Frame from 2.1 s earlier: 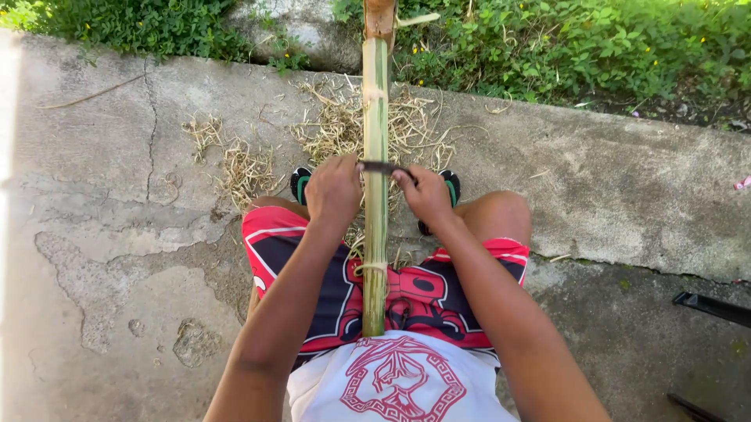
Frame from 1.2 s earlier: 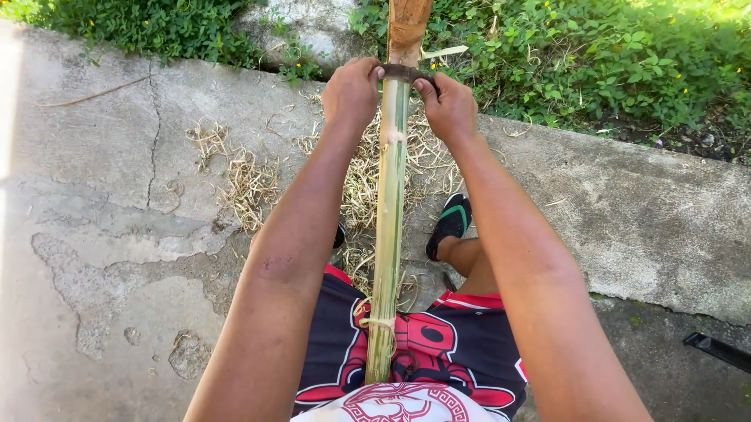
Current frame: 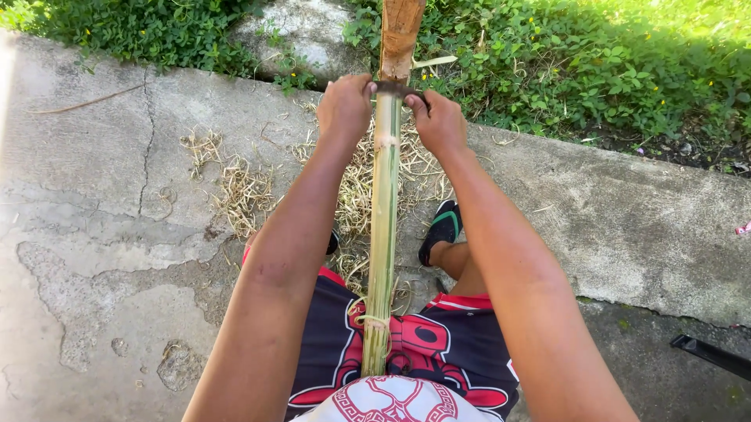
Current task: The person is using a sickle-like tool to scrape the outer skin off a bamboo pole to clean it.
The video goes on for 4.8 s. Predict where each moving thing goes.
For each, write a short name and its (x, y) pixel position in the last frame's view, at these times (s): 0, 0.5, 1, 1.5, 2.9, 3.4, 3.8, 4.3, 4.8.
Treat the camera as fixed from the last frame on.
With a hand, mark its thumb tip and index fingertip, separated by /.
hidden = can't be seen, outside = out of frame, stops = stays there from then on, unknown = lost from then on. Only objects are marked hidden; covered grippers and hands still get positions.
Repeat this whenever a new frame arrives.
curved metal sickle: (404, 90) (406, 87) (403, 131) (401, 184) (402, 226) (430, 163) (406, 136) (399, 127) (398, 171)
left hand: (370, 84)/(370, 87) (373, 81)/(370, 82) (373, 124)/(372, 128) (372, 175)/(362, 184) (374, 228)/(363, 234) (407, 274)/(395, 263) (400, 272)/(394, 260) (370, 115)/(366, 104) (369, 160)/(366, 164)
right hand: (408, 96)/(422, 113) (410, 94)/(426, 107) (408, 137)/(421, 148) (409, 192)/(418, 202) (412, 228)/(416, 238) (450, 192)/(440, 207) (424, 149)/(426, 166) (406, 134)/(419, 147) (408, 177)/(420, 187)

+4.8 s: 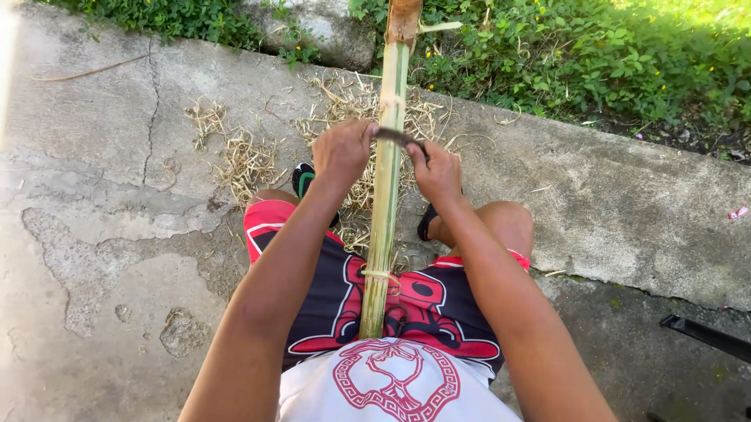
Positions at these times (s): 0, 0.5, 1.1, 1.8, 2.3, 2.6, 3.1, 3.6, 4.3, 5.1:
curved metal sickle: (401, 138) (409, 112) (410, 138) (412, 191) (401, 245) (407, 158) (413, 98) (414, 139) (434, 124) (409, 106)
left hand: (373, 125)/(370, 131) (385, 96)/(376, 104) (386, 121)/(376, 125) (387, 182)/(376, 186) (366, 249)/(356, 261) (383, 149)/(370, 149) (393, 81)/(381, 82) (398, 128)/(378, 139) (407, 247)/(394, 229) (372, 120)/(358, 92)
right hand: (411, 145)/(422, 157) (416, 121)/(420, 136) (415, 145)/(421, 159) (416, 198)/(420, 204) (404, 249)/(419, 253) (413, 163)/(418, 175) (419, 105)/(416, 122) (423, 153)/(420, 164) (452, 151)/(439, 167) (421, 117)/(426, 134)

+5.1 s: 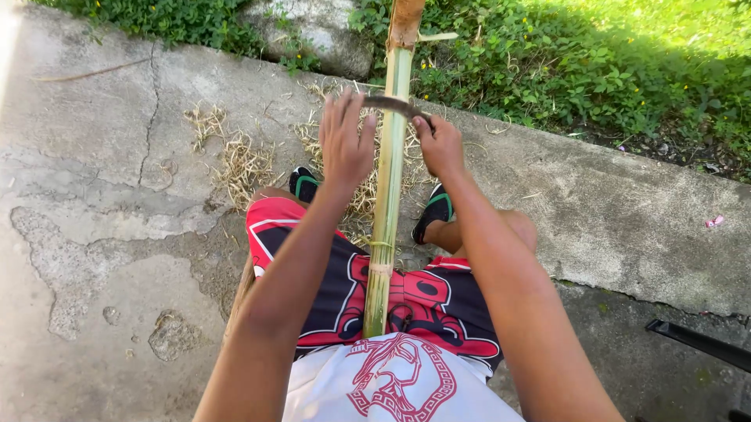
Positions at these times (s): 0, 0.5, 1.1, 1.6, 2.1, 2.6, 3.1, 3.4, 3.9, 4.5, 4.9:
curved metal sickle: (406, 109) (400, 112) (404, 177) (402, 175) (405, 120) (402, 202) (409, 127) (408, 130) (408, 167) (409, 215) (403, 194)
left hand: (373, 118)/(359, 93) (371, 102)/(370, 105) (374, 166)/(369, 168) (371, 171)/(370, 177) (384, 105)/(379, 111) (376, 191)/(366, 199) (385, 112)/(383, 118) (390, 113)/(385, 117) (384, 153)/(379, 156) (377, 215)/(373, 218) (369, 197)/(368, 202)
right hand: (417, 119)/(422, 136) (407, 117)/(419, 130) (409, 185)/(420, 197) (411, 181)/(411, 191) (413, 127)/(415, 143) (408, 208)/(411, 218) (413, 138)/(410, 152) (414, 140)/(411, 153) (410, 175)/(409, 188) (414, 226)/(414, 229) (408, 202)/(416, 211)

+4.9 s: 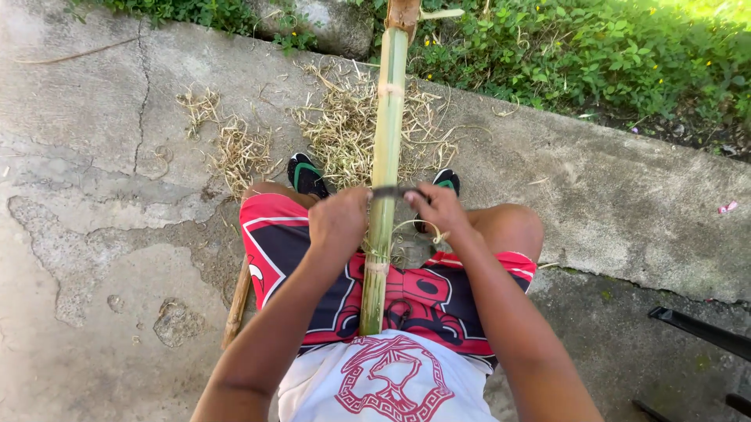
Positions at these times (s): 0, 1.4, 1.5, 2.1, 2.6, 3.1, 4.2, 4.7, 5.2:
curved metal sickle: (400, 191) (396, 79) (396, 80) (396, 136) (399, 134) (404, 88) (406, 41) (408, 79) (408, 50)
left hand: (365, 196)/(365, 199) (365, 73)/(368, 75) (366, 74)/(368, 74) (362, 132)/(361, 125) (397, 247)/(386, 245) (338, 114)/(330, 97) (378, 34)/(377, 40) (381, 72)/(379, 78) (380, 42)/(379, 47)
right hand: (406, 199)/(414, 207) (403, 83)/(421, 95) (404, 82)/(421, 94) (402, 142)/(417, 153) (416, 150)/(415, 168) (419, 101)/(429, 116) (410, 49)/(428, 63) (414, 84)/(429, 96) (415, 57)/(430, 69)

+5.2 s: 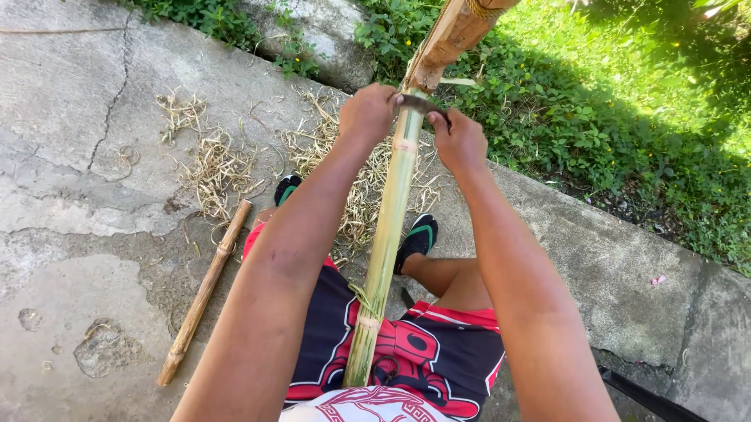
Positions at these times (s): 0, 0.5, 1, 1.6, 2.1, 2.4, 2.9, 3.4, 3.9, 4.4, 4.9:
curved metal sickle: (425, 107) (421, 92) (416, 116) (419, 114) (420, 86) (418, 97) (409, 152) (419, 87) (411, 96) (400, 147) (408, 82)
left hand: (400, 94)/(397, 98) (395, 83)/(392, 84) (390, 107)/(388, 109) (394, 102)/(389, 109) (395, 77)/(393, 75) (393, 90)/(390, 92) (382, 148)/(376, 155) (395, 80)/(397, 83) (388, 89)/(388, 97) (377, 146)/(369, 154) (383, 78)/(384, 81)
right hand: (431, 115)/(440, 128) (426, 100)/(442, 115) (422, 121)/(435, 137) (425, 120)/(435, 136) (425, 92)/(440, 106) (424, 102)/(440, 119) (415, 156)/(429, 170) (425, 92)/(440, 106) (417, 99)/(433, 114) (407, 152)/(423, 165) (412, 84)/(428, 94)

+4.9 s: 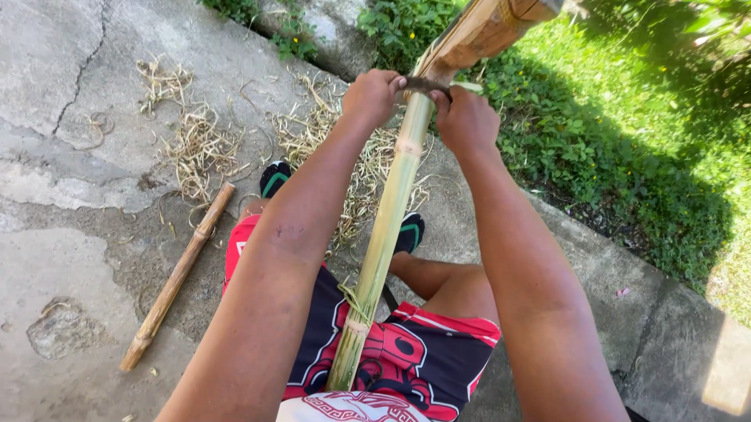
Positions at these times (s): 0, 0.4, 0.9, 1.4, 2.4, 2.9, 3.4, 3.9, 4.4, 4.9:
curved metal sickle: (428, 87) (426, 104) (412, 168) (435, 143) (426, 118) (430, 123) (432, 120) (432, 127) (434, 131) (437, 118)
green shaved bamboo pole: (383, 237) (383, 237) (383, 237) (383, 237) (383, 237) (383, 237) (383, 237) (380, 243) (369, 250) (369, 250)
left hand: (402, 78)/(402, 81) (401, 95)/(400, 99) (385, 165)/(371, 177) (405, 121)/(403, 110) (390, 84)/(394, 103) (410, 78)/(404, 100) (413, 75)/(409, 99) (435, 161)/(414, 137) (405, 83)/(401, 109) (402, 80)/(407, 101)
right hand: (434, 90)/(448, 102) (433, 108)/(448, 122) (419, 169)/(433, 181) (440, 166)/(450, 149) (446, 127)/(444, 119) (443, 139)/(442, 130) (447, 134)/(447, 125) (444, 147)/(448, 136) (450, 140)/(450, 132) (464, 127)/(463, 116)

